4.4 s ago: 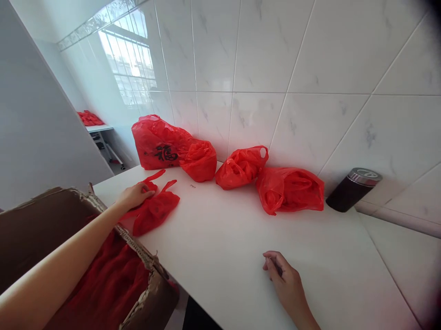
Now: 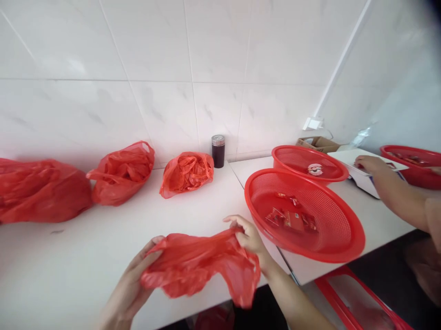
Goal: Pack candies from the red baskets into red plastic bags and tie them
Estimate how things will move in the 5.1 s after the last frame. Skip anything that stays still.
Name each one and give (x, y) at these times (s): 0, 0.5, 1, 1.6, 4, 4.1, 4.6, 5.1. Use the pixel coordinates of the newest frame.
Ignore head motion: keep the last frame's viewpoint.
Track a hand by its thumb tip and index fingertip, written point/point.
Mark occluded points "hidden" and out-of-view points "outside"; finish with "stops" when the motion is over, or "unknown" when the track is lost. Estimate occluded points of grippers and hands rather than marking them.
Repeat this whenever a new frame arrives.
thin red plastic bag: (200, 263) (190, 271) (190, 273) (227, 287) (217, 244) (217, 243) (201, 255) (168, 238)
handful of red candy packets: (291, 220) (291, 220) (291, 220) (280, 215) (228, 236) (228, 236) (209, 241) hidden
handful of small red wrapped candies: (289, 199) (289, 199) (289, 199) hidden (277, 193) (259, 200) hidden hidden
left hand: (166, 251)/(167, 242) (154, 260)/(156, 260) (145, 275)/(153, 244) (181, 274)/(180, 286) (174, 255)/(165, 246) (179, 251)/(176, 249) (147, 252)/(152, 255) (94, 202)/(103, 187)
right hand: (237, 237)/(222, 224) (198, 255)/(187, 259) (225, 280)/(199, 253) (276, 224)/(279, 201) (269, 196)/(268, 192) (251, 208)/(249, 201) (251, 221)/(237, 220) (214, 169)/(206, 161)

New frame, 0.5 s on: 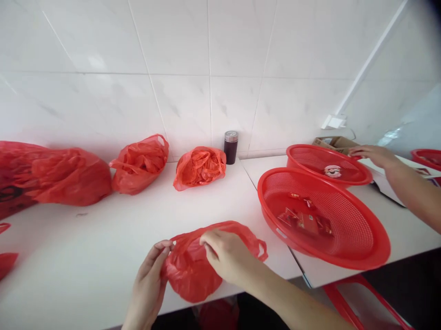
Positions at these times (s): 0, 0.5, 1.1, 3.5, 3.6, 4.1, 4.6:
thin red plastic bag: (203, 261) (202, 263) (239, 280) (230, 238) (230, 237) (214, 247) (188, 228)
handful of red candy packets: (305, 222) (305, 222) (293, 215) (242, 231) (242, 231) (222, 234) hidden
handful of small red wrapped candies: (302, 199) (302, 199) hidden (293, 193) (276, 198) hidden hidden
left hand: (172, 247)/(172, 247) (161, 260)/(168, 233) (196, 263)/(195, 274) (190, 245)/(180, 235) (195, 241)/(190, 239) (167, 239)/(170, 242) (129, 187)/(134, 174)
right hand: (213, 247)/(203, 250) (236, 273)/(211, 245) (290, 224)/(293, 202) (285, 195)/(284, 191) (269, 206)/(265, 198) (265, 218)/(250, 216) (234, 164)/(227, 155)

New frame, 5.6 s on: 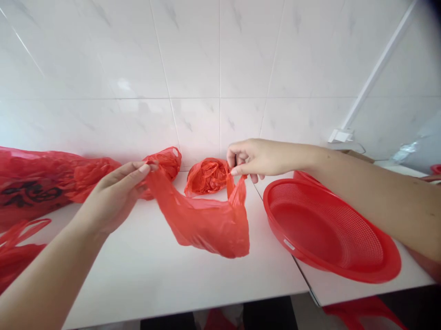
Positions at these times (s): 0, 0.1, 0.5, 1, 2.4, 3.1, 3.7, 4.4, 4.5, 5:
thin red plastic bag: (205, 222) (209, 220) (193, 228) (188, 211) (200, 222) (201, 229) (203, 238) (210, 240) (210, 241) (200, 226)
left hand: (150, 167)/(157, 170) (166, 169)/(172, 160) (202, 170)/(189, 191) (189, 177)/(192, 188) (172, 218)/(180, 219) (180, 226)/(184, 224) (184, 244)/(188, 247) (207, 239)/(205, 234) (205, 240)/(204, 236) (191, 226)/(189, 224)
right hand: (235, 173)/(235, 169) (223, 166)/(224, 163) (186, 162)/(187, 156) (199, 188)/(199, 184) (224, 192)/(220, 194) (217, 204)/(218, 207) (224, 201)/(223, 204) (210, 221)/(211, 214) (212, 227)/(211, 219) (213, 207)/(215, 194)

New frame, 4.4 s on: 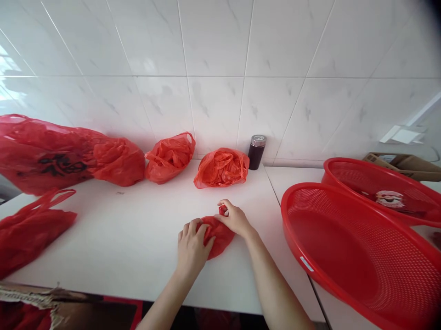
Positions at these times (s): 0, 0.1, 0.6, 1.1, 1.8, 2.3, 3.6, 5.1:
thin red plastic bag: (214, 236) (214, 236) (205, 220) (206, 221) (200, 232) (202, 233) (13, 238) (18, 227)
left hand: (211, 235)/(210, 229) (208, 236)/(208, 231) (195, 220)/(193, 218) (195, 222)/(197, 219) (193, 249)/(198, 244) (185, 243)/(185, 240) (46, 223)/(44, 222) (24, 227)/(19, 219)
right hand: (217, 217)/(218, 209) (217, 224)/(217, 214) (221, 203)/(225, 189) (221, 208)/(221, 207) (211, 209)/(214, 193) (220, 199)/(221, 190) (221, 208)/(223, 207) (218, 208)/(222, 208)

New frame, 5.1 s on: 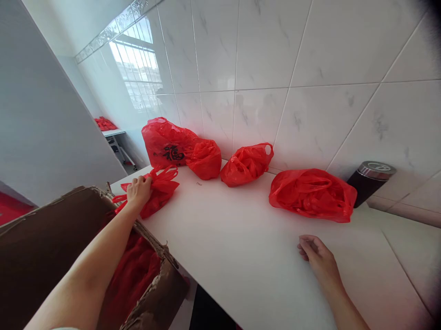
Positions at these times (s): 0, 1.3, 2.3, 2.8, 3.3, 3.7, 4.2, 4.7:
thin red plastic bag: (150, 187) hidden hidden hidden hidden hidden (167, 196) (167, 196)
thin red plastic bag: hidden hidden hidden hidden (302, 187) (295, 180) (270, 201) (273, 243)
bunch of pink and red wrapped candies: hidden hidden hidden outside (434, 302) (423, 272) stops
left hand: (152, 188)/(151, 182) (322, 273)/(318, 269) outside unknown

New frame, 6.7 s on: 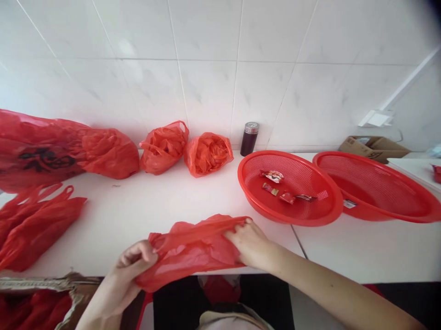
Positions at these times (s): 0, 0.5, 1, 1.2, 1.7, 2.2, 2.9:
thin red plastic bag: (194, 250) (216, 248) (241, 254) (239, 242) (239, 237) (247, 243) (242, 241)
bunch of pink and red wrapped candies: (273, 180) (273, 180) (268, 179) (267, 178) (268, 178) (235, 224) (246, 223)
pair of red wrapped candies: (294, 198) (294, 198) (294, 198) (294, 198) (294, 198) (294, 198) (283, 193)
left hand: (165, 252)/(162, 253) (186, 251)/(188, 220) (205, 228)/(204, 215) (209, 223)/(205, 210) (212, 220)/(207, 206) (222, 223)/(211, 205) (212, 234)/(195, 208)
right hand: (237, 258)/(225, 235) (258, 216)/(243, 193) (270, 191)/(263, 176) (271, 187)/(263, 178) (271, 185)/(266, 180) (246, 234)/(235, 232) (289, 206)/(279, 193)

